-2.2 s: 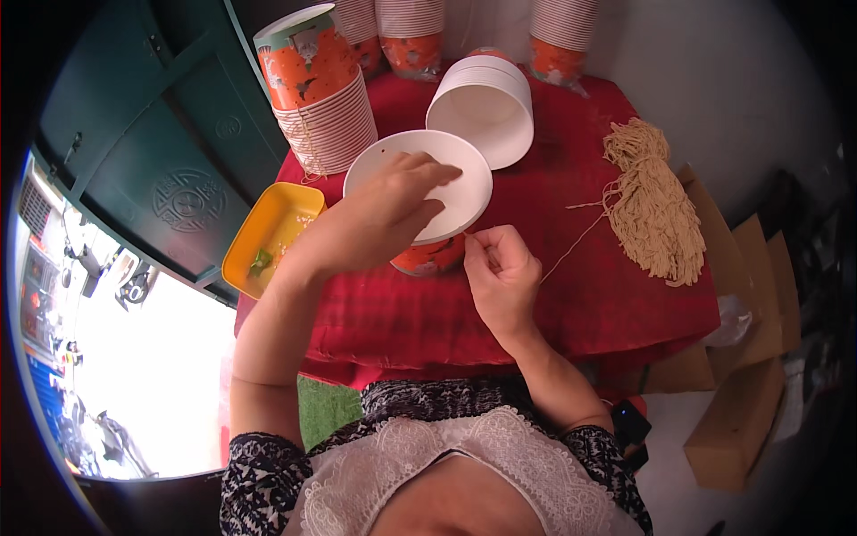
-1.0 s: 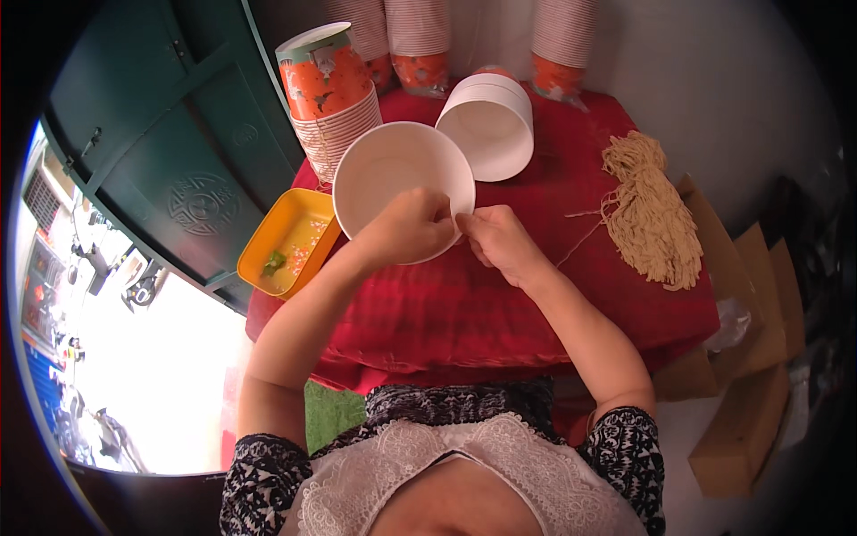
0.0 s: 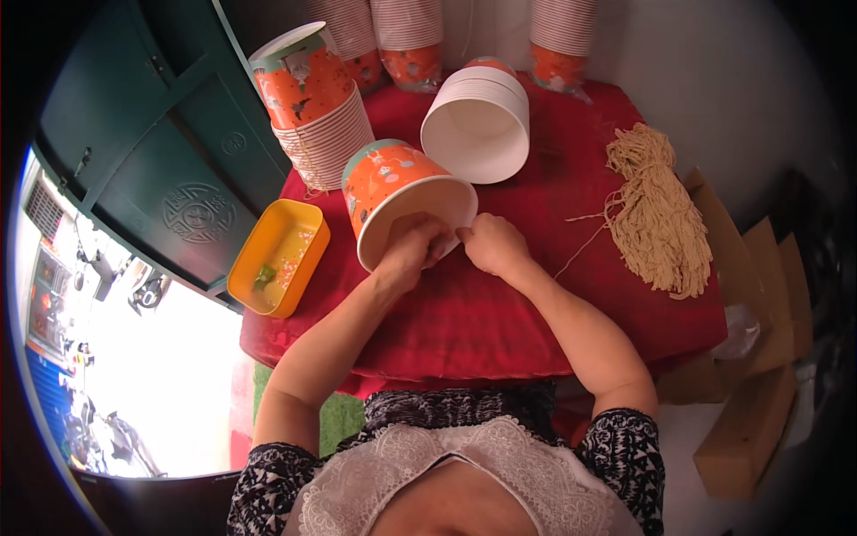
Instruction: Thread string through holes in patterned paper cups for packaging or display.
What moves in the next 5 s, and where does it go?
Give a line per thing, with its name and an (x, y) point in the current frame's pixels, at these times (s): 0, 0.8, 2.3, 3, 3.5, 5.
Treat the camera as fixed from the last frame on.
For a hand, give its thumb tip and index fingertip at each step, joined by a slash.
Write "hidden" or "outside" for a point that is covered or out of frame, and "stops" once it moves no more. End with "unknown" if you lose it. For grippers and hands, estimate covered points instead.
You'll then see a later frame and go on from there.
piece of beige string: (560, 272) (536, 244) (546, 243) (441, 350) stops
left hand: (442, 225)/(446, 236) (457, 239)/(455, 237) (458, 237)/(453, 238) (456, 244)/(452, 243) (451, 245)/(456, 236) (445, 239)/(442, 236)
right hand: (459, 232)/(474, 239) (452, 246)/(462, 251) (466, 241)/(468, 241) (467, 228)/(468, 228) (465, 228)/(461, 225) (462, 244)/(466, 238)

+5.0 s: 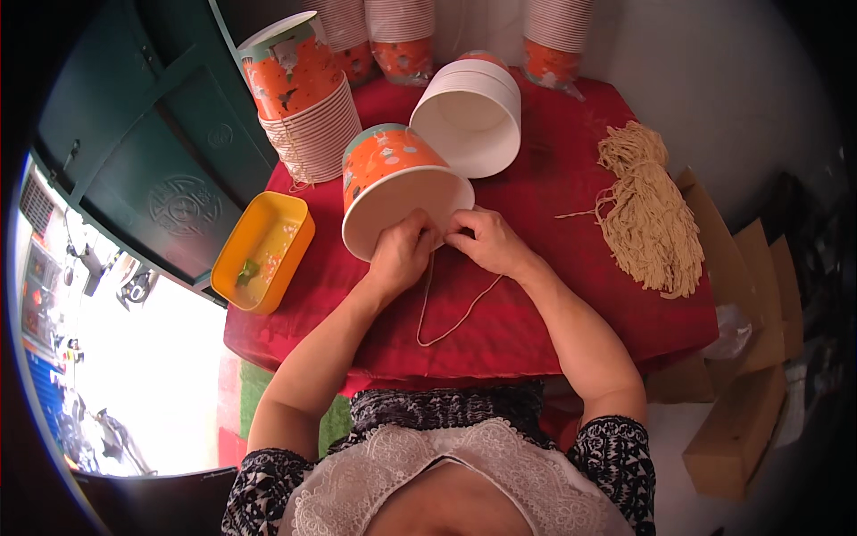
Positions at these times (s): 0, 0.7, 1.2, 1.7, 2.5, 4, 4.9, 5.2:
piece of beige string: (424, 344) (438, 337) (438, 335) (438, 334) (436, 335) (443, 329) stops
left hand: (432, 234)/(430, 230) (425, 217)/(421, 218) (440, 228)/(439, 236) (437, 229)/(435, 229) (439, 238)/(439, 236) (436, 215)/(440, 228) (434, 235)/(431, 231) (434, 231)/(430, 232)
right hand: (450, 239)/(454, 233) (457, 248)/(460, 251) (460, 241)/(461, 245) (456, 239)/(456, 239) (451, 221)/(453, 224) (448, 226)/(451, 223) (446, 228)/(450, 227) (445, 234)/(449, 235)

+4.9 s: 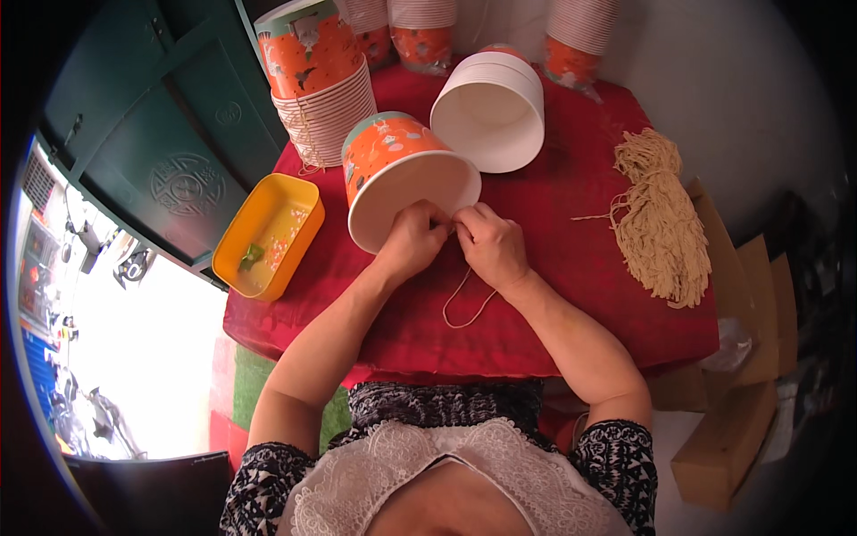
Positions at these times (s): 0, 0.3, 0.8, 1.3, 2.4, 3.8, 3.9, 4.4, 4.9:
orange patterned paper cup: (407, 181) (410, 180) (409, 179) (408, 179) (402, 181) (398, 227) (396, 226) (400, 198) (394, 212)
piece of beige string: (453, 327) (454, 326) (453, 327) (452, 327) (450, 327) (468, 323) (488, 264) (489, 289) (507, 245)
left hand: (447, 228)/(445, 224) (449, 224)/(444, 224) (446, 228)/(446, 225) (444, 233)/(445, 230) (437, 225)/(431, 227) (380, 227)/(391, 175) (367, 207)/(378, 165) (335, 177)/(348, 172) (381, 258)/(374, 238)
right hand: (461, 221)/(465, 221) (460, 228)/(464, 229) (461, 227)/(464, 226) (461, 227)/(458, 228) (468, 232)/(474, 234) (474, 223)/(467, 197) (492, 248)/(489, 220) (534, 361)/(527, 367) (549, 274)/(530, 289)

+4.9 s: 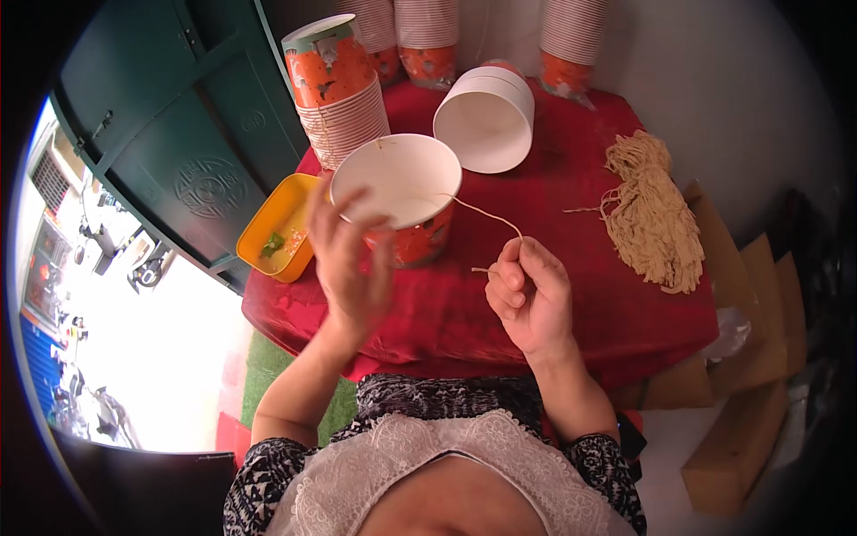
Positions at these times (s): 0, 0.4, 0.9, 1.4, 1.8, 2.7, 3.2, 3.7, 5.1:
orange patterned paper cup: (399, 198) (399, 198) (399, 198) (399, 198) (399, 198) (395, 194) (398, 194) (397, 194) (426, 180)
piece of beige string: (493, 217) (476, 218) (444, 234) (459, 214) (444, 206) (441, 205) (444, 205) (441, 226) (407, 183)
left hand: (387, 232)/(381, 211) (455, 276)/(454, 270) (439, 274)/(437, 275) (379, 214)/(374, 225) (377, 195)/(371, 202) (391, 202)/(397, 202) (419, 221)/(415, 228) (422, 242)/(414, 245) (450, 222)/(450, 225)
right hand: (532, 243)/(514, 254) (508, 244)/(486, 248) (458, 290)/(458, 286) (495, 225)/(496, 226) (439, 252)/(448, 259) (431, 245)/(441, 249) (429, 238)/(436, 238) (453, 257)/(453, 234) (482, 217)/(475, 212)

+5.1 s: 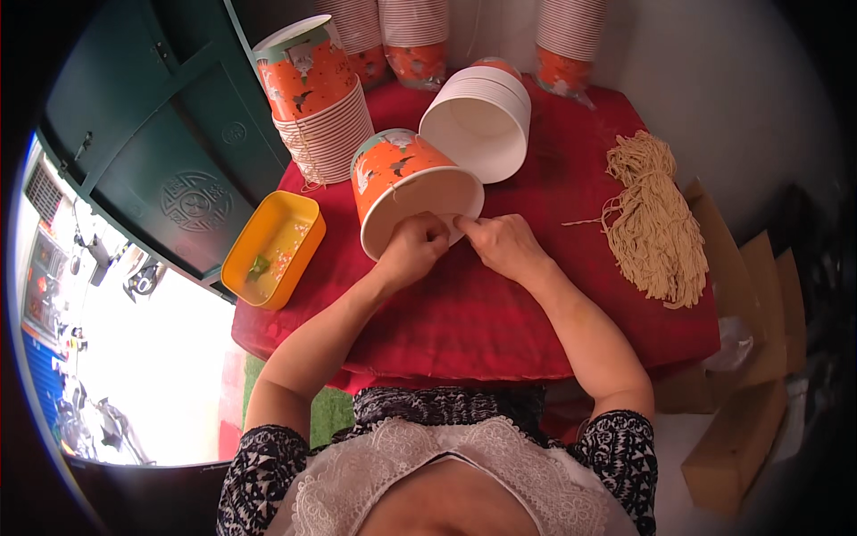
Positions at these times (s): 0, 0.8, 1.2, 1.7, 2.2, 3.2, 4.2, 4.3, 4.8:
piece of beige string: (395, 198) (380, 203) (409, 224) (399, 275) (404, 273) stops
right hand: (476, 232)/(468, 227) (471, 245)/(463, 239) (432, 288)/(419, 284) (465, 236)/(462, 224) (458, 237)/(462, 236) (461, 229)/(463, 224) (464, 225)/(454, 216) (464, 226)/(453, 218) (460, 241)/(461, 236)

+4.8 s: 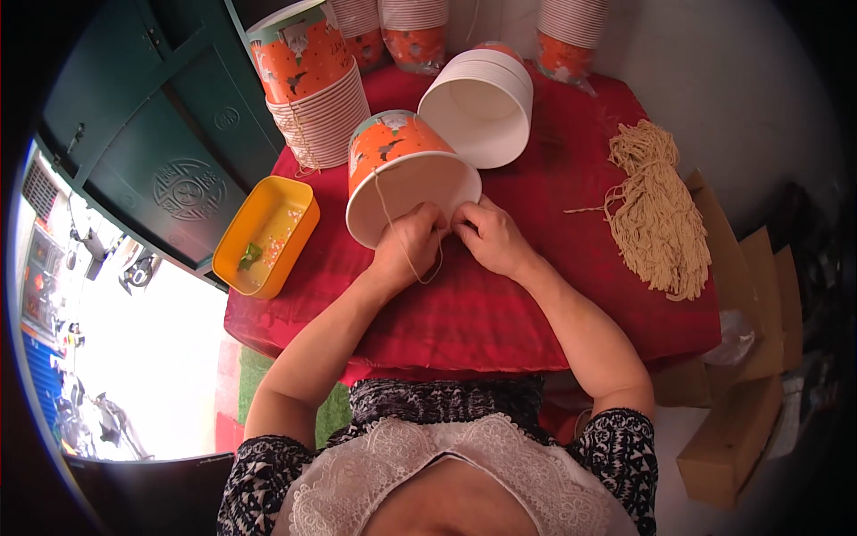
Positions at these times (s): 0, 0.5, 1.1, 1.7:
orange patterned paper cup: (410, 180) (395, 182) (391, 183) (399, 181)
piece of beige string: (406, 256) (395, 243) (389, 244) (410, 241)
left hand: (443, 231)/(435, 226) (427, 221)/(422, 219) (446, 225)/(439, 231) (443, 236)/(443, 226)

